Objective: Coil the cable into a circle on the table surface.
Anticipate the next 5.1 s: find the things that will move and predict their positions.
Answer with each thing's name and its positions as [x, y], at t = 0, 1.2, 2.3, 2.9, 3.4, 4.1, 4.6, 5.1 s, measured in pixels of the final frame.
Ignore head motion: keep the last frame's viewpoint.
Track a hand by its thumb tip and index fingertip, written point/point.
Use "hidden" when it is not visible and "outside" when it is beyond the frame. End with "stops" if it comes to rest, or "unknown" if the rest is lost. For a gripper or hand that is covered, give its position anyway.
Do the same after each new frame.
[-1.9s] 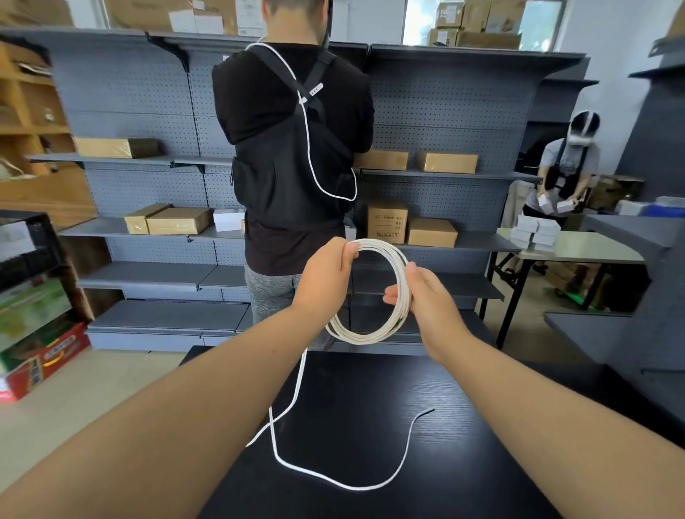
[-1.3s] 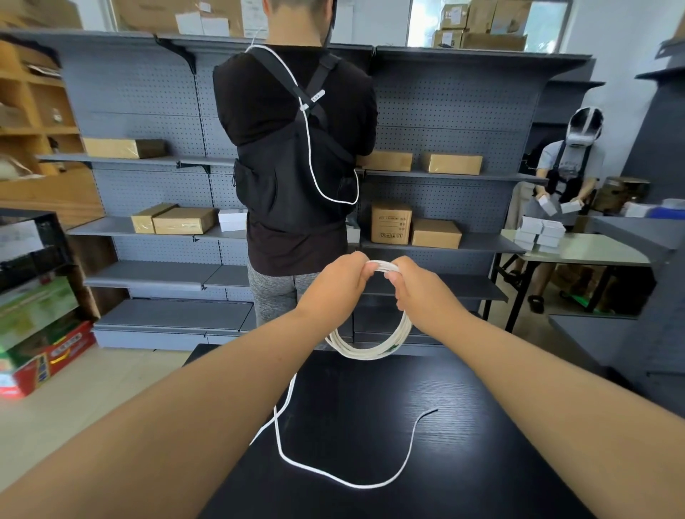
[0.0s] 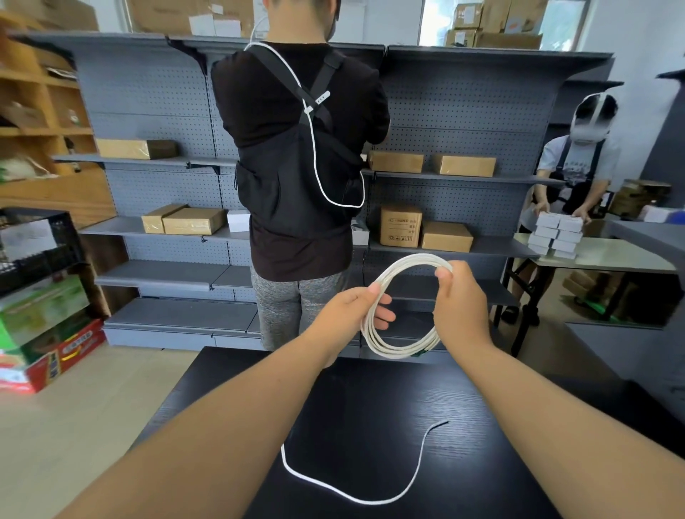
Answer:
white cable: [407, 306] [413, 294] [411, 288] [399, 283] [397, 312] [403, 315] [416, 298] [417, 286]
left hand: [376, 283]/[392, 301] [363, 283]/[371, 296] [372, 247]/[374, 258] [358, 237]/[362, 247] [388, 263]/[385, 270] [373, 275]/[382, 293] [354, 281]/[379, 312] [379, 313]/[377, 314]
right hand: [444, 265]/[437, 273] [463, 262]/[453, 266] [446, 287]/[435, 288] [429, 274]/[420, 278] [396, 273]/[393, 283] [400, 277]/[401, 287] [418, 259]/[415, 271] [425, 247]/[420, 262]

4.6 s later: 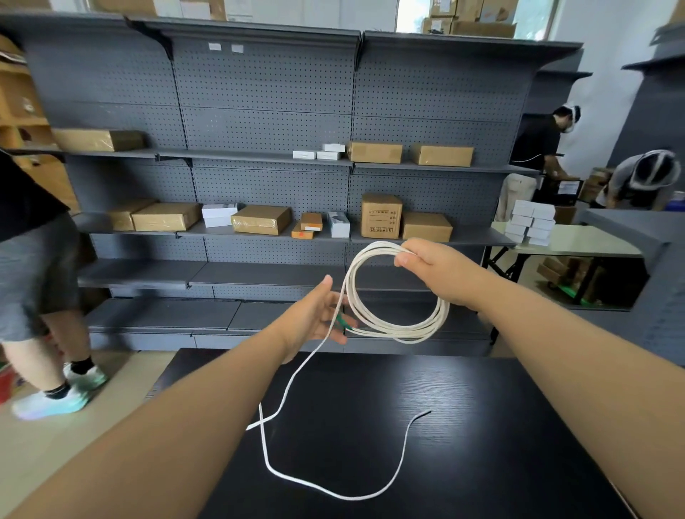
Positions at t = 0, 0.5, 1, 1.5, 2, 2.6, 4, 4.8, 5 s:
white cable: [396, 292] [396, 280] [395, 268] [391, 266] [381, 267] [361, 296] [392, 275] [380, 279] [369, 273]
left hand: [331, 277]/[358, 307] [358, 309]/[357, 310] [359, 289]/[367, 287] [349, 273]/[367, 280] [337, 254]/[355, 266] [356, 252]/[342, 263] [342, 267]/[357, 281] [338, 227]/[342, 243] [342, 212]/[337, 234]
right hand: [396, 253]/[394, 265] [403, 240]/[399, 255] [412, 227]/[401, 241] [411, 226]/[400, 240] [415, 234]/[400, 245] [386, 255]/[403, 223] [438, 235]/[424, 248] [422, 281]/[401, 286] [418, 272]/[391, 279]

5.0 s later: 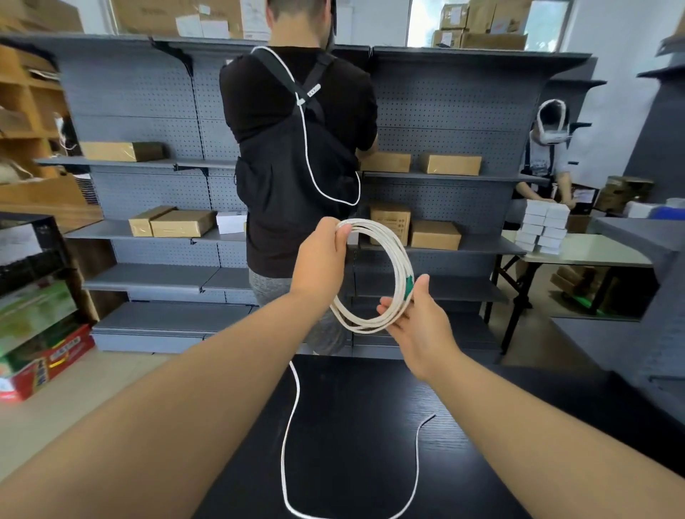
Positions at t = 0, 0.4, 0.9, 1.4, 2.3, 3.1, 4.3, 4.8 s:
white cable: [370, 276] [369, 303] [389, 300] [389, 287] [395, 291] [377, 304] [401, 271] [406, 263]
left hand: [345, 218]/[340, 239] [373, 243]/[364, 254] [362, 258]/[370, 271] [358, 265]/[373, 281] [354, 254]/[364, 274] [365, 257]/[362, 267] [350, 260]/[368, 262] [346, 262]/[376, 270]
right hand: [417, 276]/[392, 283] [379, 260]/[371, 263] [396, 248]/[396, 264] [411, 242]/[406, 258] [436, 271]/[418, 275] [384, 266]/[379, 260] [434, 230]/[424, 231] [451, 231]/[439, 234]

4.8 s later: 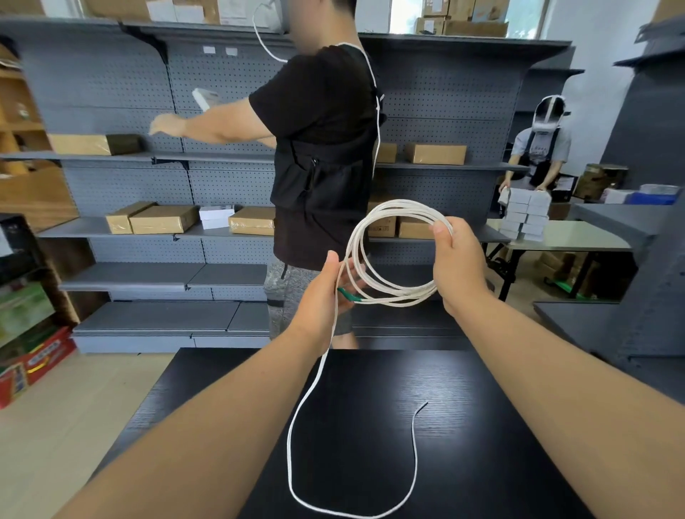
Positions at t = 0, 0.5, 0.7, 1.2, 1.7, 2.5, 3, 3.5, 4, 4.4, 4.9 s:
white cable: [398, 254] [386, 256] [383, 259] [379, 267] [353, 293] [354, 305] [364, 312] [367, 305] [372, 310] [370, 309] [365, 303]
left hand: [337, 254]/[368, 261] [347, 250]/[351, 255] [343, 240]/[352, 248] [322, 225]/[343, 248] [337, 234]/[336, 261] [329, 236]/[348, 275] [336, 271]/[365, 267] [345, 265]/[349, 274] [353, 278]/[349, 279] [353, 272]/[357, 271] [348, 266]/[359, 256]
right hand: [442, 220]/[430, 223] [432, 234]/[417, 237] [427, 247]/[413, 249] [412, 273]/[398, 274] [365, 252]/[371, 230] [370, 255]/[364, 262] [375, 260]/[369, 267] [381, 253]/[373, 257] [378, 265]/[374, 271] [379, 263]/[374, 266] [388, 249]/[377, 256]

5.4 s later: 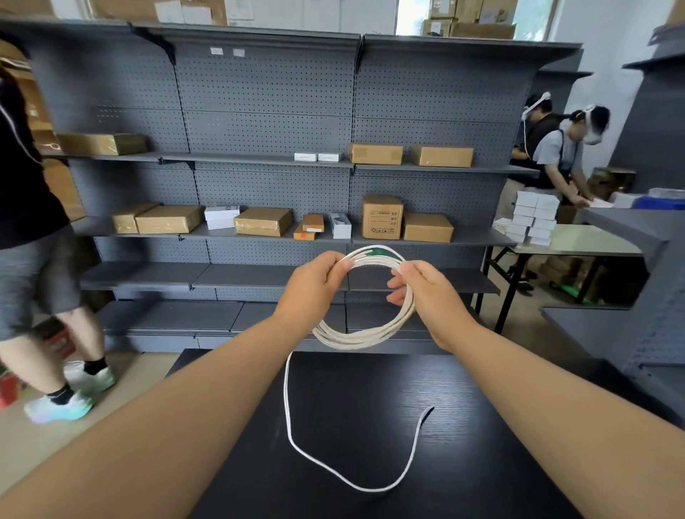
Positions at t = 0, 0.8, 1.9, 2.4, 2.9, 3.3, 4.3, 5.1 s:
white cable: [364, 297] [378, 296] [366, 271] [352, 296] [365, 296] [381, 273] [367, 297] [381, 279]
left hand: [347, 256]/[348, 269] [354, 262]/[357, 277] [323, 225]/[331, 249] [365, 248]/[347, 260] [363, 249]/[360, 270] [347, 254]/[354, 274] [360, 248]/[353, 259] [319, 230]/[354, 258]
right hand: [403, 261]/[388, 268] [406, 254]/[399, 264] [406, 265]/[390, 272] [371, 259]/[366, 245] [384, 252]/[379, 257] [421, 234]/[408, 242] [389, 258]/[384, 247] [406, 243]/[398, 255]

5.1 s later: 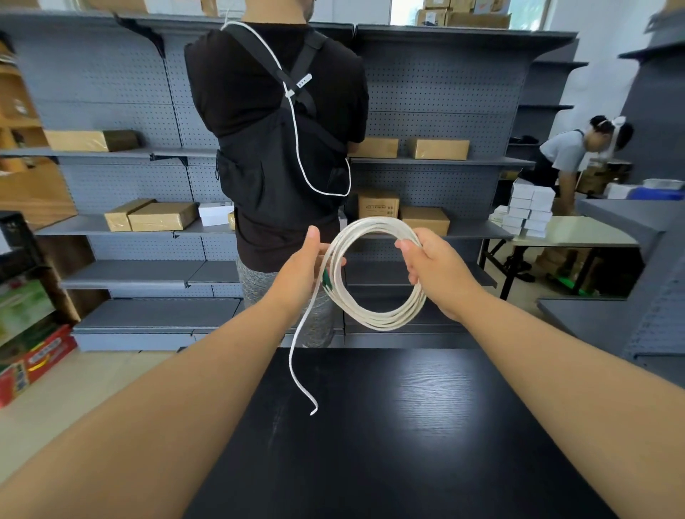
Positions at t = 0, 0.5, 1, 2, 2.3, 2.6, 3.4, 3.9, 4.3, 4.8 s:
white cable: [376, 274] [383, 267] [361, 284] [372, 284] [380, 275] [377, 269] [362, 261] [354, 284] [361, 288] [386, 259]
left hand: [312, 226]/[349, 253] [342, 233]/[358, 250] [352, 237]/[337, 259] [349, 258]/[349, 274] [347, 260]/[350, 273] [336, 244]/[346, 258] [311, 220]/[326, 239] [351, 230]/[348, 240] [360, 233]/[360, 242] [347, 231]/[354, 238]
right hand: [400, 237]/[393, 250] [419, 244]/[407, 251] [391, 250]/[401, 233] [401, 247]/[391, 253] [415, 240]/[404, 246] [422, 235]/[406, 238] [407, 251]/[395, 251] [370, 252]/[372, 233] [381, 244]/[371, 249] [427, 231]/[411, 229]

